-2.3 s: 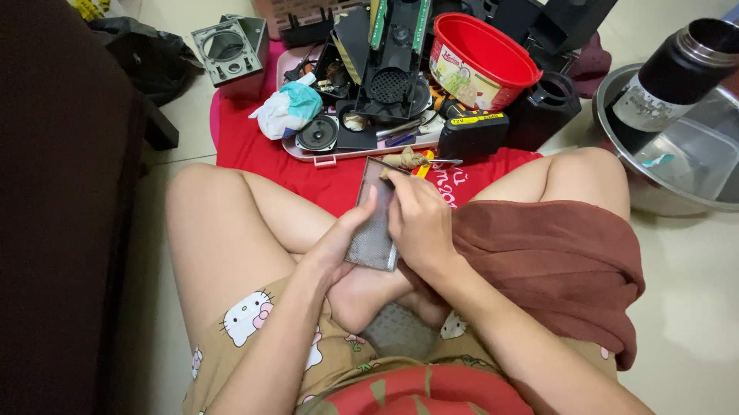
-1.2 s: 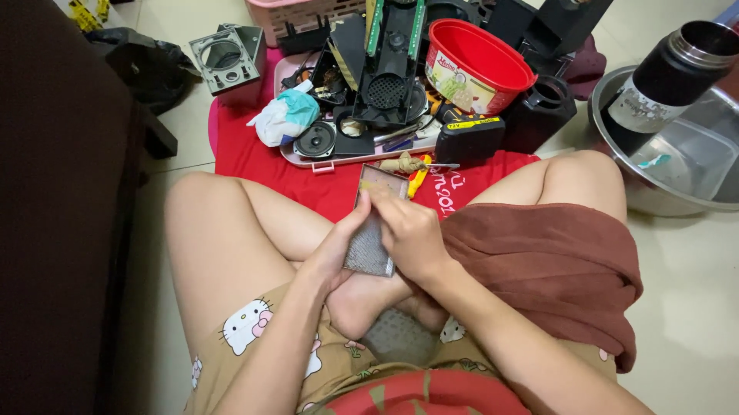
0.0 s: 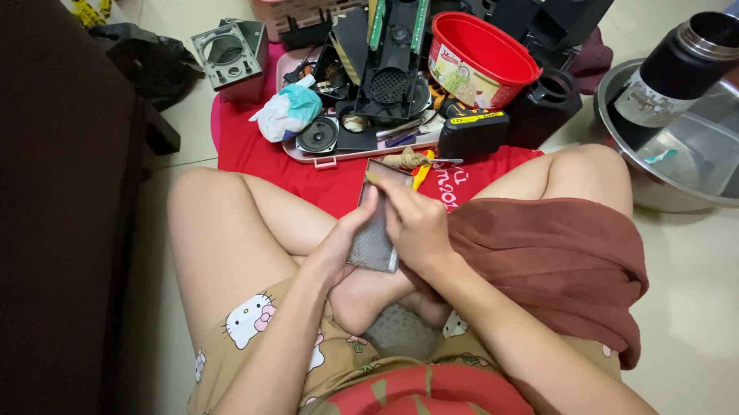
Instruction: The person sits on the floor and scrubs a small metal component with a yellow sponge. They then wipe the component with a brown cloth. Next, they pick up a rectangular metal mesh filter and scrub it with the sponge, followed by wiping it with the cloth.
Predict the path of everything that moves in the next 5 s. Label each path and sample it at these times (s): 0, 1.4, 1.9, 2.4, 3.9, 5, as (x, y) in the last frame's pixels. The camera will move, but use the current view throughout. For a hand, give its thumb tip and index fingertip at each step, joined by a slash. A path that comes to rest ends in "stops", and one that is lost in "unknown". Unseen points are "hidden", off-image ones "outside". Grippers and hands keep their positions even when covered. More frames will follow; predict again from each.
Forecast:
small yellow sponge pad: (373, 178) (382, 166) (369, 186) (369, 189) (361, 200) (382, 179)
right hand: (390, 194)/(376, 183) (401, 182)/(386, 171) (381, 198)/(370, 197) (379, 198)/(367, 196) (376, 218)/(364, 217) (397, 190)/(385, 182)

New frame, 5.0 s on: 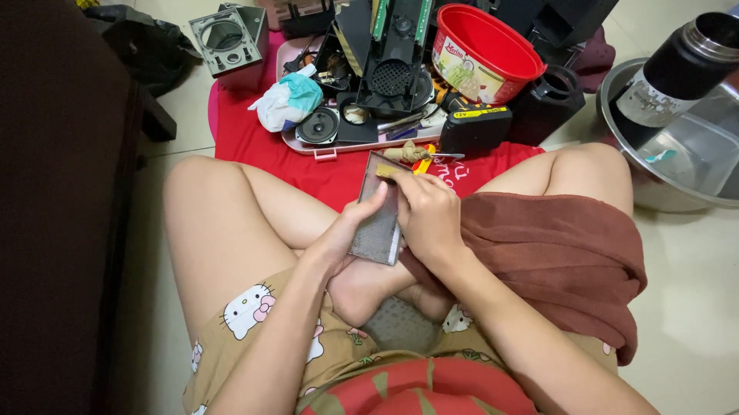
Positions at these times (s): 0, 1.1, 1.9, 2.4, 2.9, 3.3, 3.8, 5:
rectangular metal mesh grille: (380, 212) (380, 213) (371, 201) (363, 199) (366, 203) stops
small yellow sponge pad: (386, 171) (387, 170) (358, 213) (355, 221) (353, 210) (356, 214) (352, 218) (360, 228)
left hand: (386, 188)/(393, 196) (392, 191)/(393, 200) (355, 178)/(386, 202) (346, 172)/(372, 218) (338, 171)/(372, 197) (340, 167)/(375, 195) (338, 174)/(372, 203) (341, 175)/(379, 199)
right hand: (400, 182)/(388, 173) (399, 181)/(389, 176) (366, 223)/(357, 218) (356, 232)/(354, 219) (360, 222)/(356, 218) (359, 229)/(357, 224) (361, 226)/(357, 232) (362, 224)/(363, 216)

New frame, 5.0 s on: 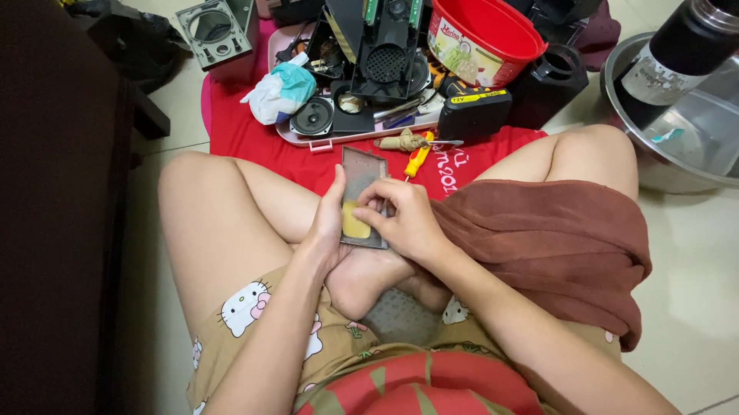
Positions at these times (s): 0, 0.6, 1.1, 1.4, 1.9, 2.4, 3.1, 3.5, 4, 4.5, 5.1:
small yellow sponge pad: (356, 220) (363, 211) (357, 224) (355, 220) (370, 208) (367, 215) (362, 218) (357, 218) (365, 225) (372, 222) (380, 213)
left hand: (335, 166)/(376, 190) (336, 168)/(379, 180) (339, 165)/(380, 181) (337, 161)/(381, 182) (362, 168)/(390, 196) (349, 166)/(384, 189) (348, 168)/(381, 197) (347, 164)/(382, 188) (344, 170)/(376, 187) (347, 168)/(381, 185) (350, 169)/(385, 183)
right hand: (359, 216)/(359, 208) (373, 211)/(375, 201) (364, 228)/(369, 216) (361, 223)/(367, 211) (364, 217)/(369, 200) (360, 224)/(362, 210) (358, 226)/(358, 210) (357, 223)/(356, 213) (357, 231)/(368, 219) (364, 230)/(374, 217) (372, 221)/(381, 210)

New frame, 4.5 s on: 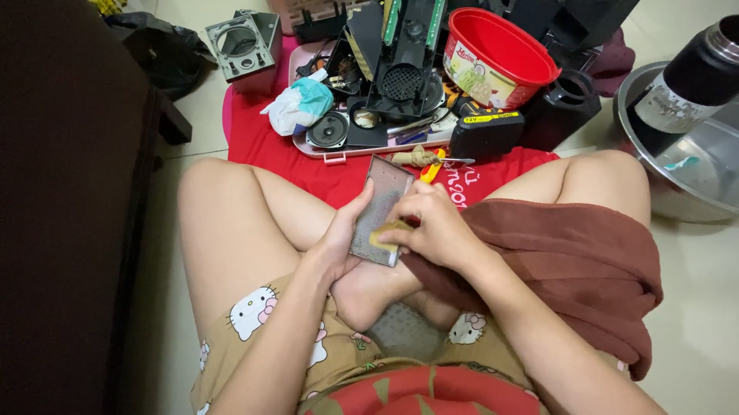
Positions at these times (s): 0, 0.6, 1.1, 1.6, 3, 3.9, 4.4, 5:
rectangular metal mesh grille: (381, 210) (379, 211) (380, 212) (377, 214) (372, 226) (374, 225) (398, 222) (394, 210)
small yellow sponge pad: (388, 235) (396, 227) (405, 206) (393, 214) (367, 230) (385, 202) (408, 200) (392, 214)
left hand: (366, 183)/(397, 199) (369, 184)/(401, 198) (367, 185)/(401, 203) (363, 185)/(396, 210) (326, 188)/(393, 217) (353, 195)/(395, 215) (379, 226)/(381, 210) (369, 232)/(372, 207)
right hand: (380, 243)/(391, 231) (388, 234)/(397, 224) (393, 207)/(401, 203) (375, 217)/(388, 210) (356, 234)/(367, 220) (370, 198)/(383, 194) (395, 201)/(406, 184) (378, 219)/(387, 199)

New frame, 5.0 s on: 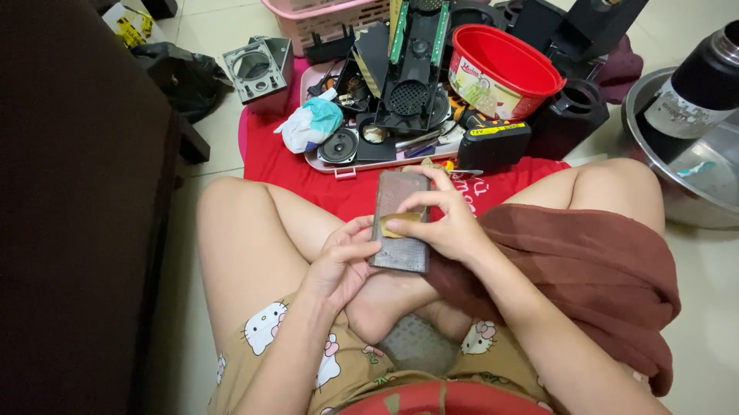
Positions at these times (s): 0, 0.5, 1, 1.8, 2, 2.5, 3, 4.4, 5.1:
rectangular metal mesh grille: (402, 221) (403, 219) (405, 208) (393, 183) (407, 196) (412, 211) (396, 195) (369, 190) (400, 211)
small yellow sponge pad: (400, 225) (387, 232) (385, 206) (421, 173) (414, 162) (429, 146) (430, 152) (393, 208) (409, 202)
left hand: (379, 243)/(380, 219) (383, 252)/(382, 220) (398, 249)/(388, 205) (391, 223)/(375, 189) (397, 238)/(385, 200) (393, 253)/(389, 211) (374, 236)/(382, 205) (363, 222)/(359, 202) (373, 220)/(385, 208)
right hand: (387, 230)/(394, 211) (365, 229)/(379, 220) (371, 208)/(387, 196) (404, 176)/(417, 170) (399, 168)/(415, 162) (414, 153)/(428, 142) (412, 161)/(421, 135) (384, 215)/(400, 211) (400, 207)/(411, 197)

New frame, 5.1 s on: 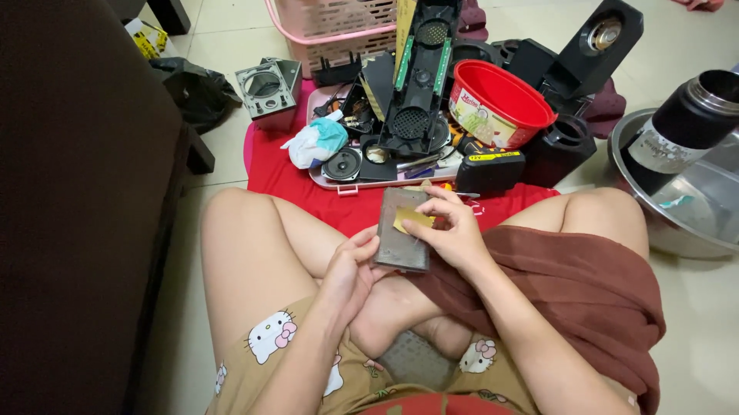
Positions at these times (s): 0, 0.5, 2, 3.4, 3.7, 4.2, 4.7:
rectangular metal mesh grille: (403, 228) (395, 233) (392, 233) (399, 230) (393, 226) (419, 229) (409, 217)
small yellow sponge pad: (412, 220) (399, 235) (375, 251) (408, 229) (405, 241) (437, 220) (420, 244)
left hand: (377, 236)/(388, 225) (367, 234)/(379, 224) (386, 241)/(380, 228) (367, 218)/(410, 230) (351, 213)/(405, 228) (385, 211)/(430, 229) (377, 209)/(418, 226)
right hand: (403, 225)/(414, 216) (386, 245)/(398, 227) (377, 269)/(394, 224) (393, 230)/(395, 213) (384, 248)/(389, 226) (420, 222)/(436, 211) (403, 246)/(415, 236)

